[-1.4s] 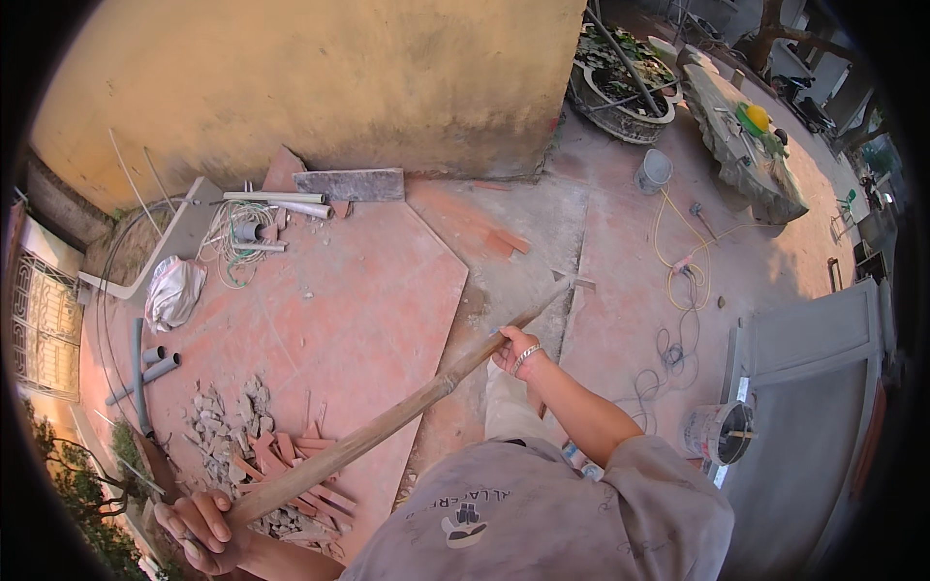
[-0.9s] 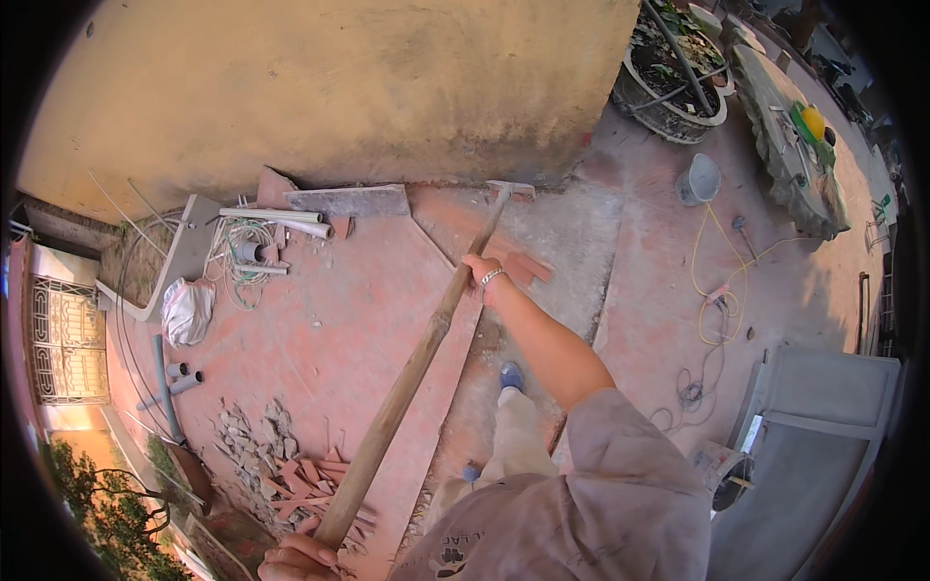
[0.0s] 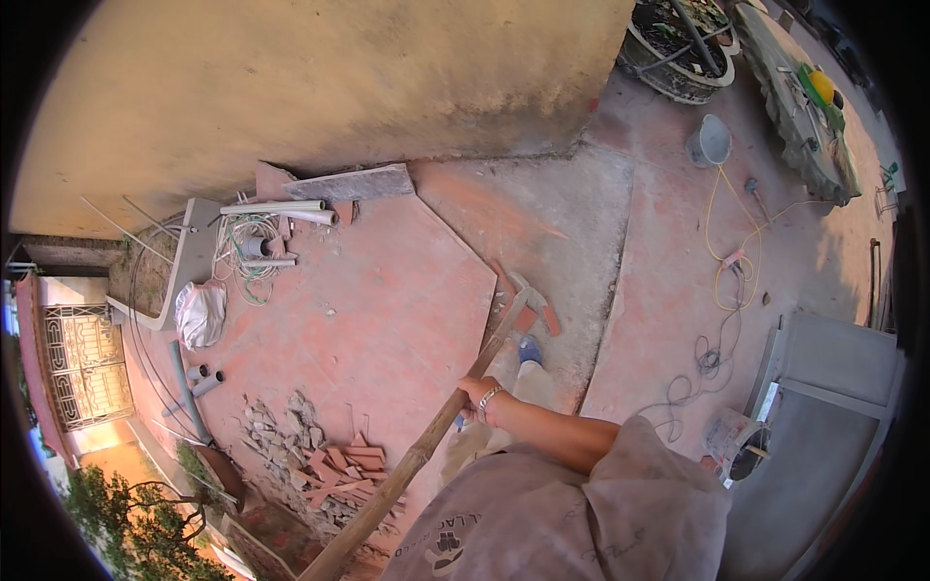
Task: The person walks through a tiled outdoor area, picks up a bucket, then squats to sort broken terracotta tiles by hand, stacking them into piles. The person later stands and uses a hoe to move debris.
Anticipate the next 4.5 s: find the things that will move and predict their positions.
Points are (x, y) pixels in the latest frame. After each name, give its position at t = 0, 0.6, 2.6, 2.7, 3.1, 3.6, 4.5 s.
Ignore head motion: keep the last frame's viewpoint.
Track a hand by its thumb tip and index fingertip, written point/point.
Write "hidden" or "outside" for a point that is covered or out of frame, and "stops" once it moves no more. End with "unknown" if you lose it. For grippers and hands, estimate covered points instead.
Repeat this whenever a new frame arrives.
hoe with long bamboo handle: (420, 452) (416, 358) (319, 469) (318, 462) (324, 443) (319, 476) (340, 379)
broken terracotta tile pieces: (529, 314) (518, 320) (518, 320) (518, 320) (518, 320) (465, 456) hidden
right hand: (455, 376)/(455, 388) (430, 288)/(432, 301) (402, 371)/(401, 384) (399, 361)/(399, 374) (392, 364)/(392, 372) (392, 409)/(389, 423) (436, 357)/(427, 363)

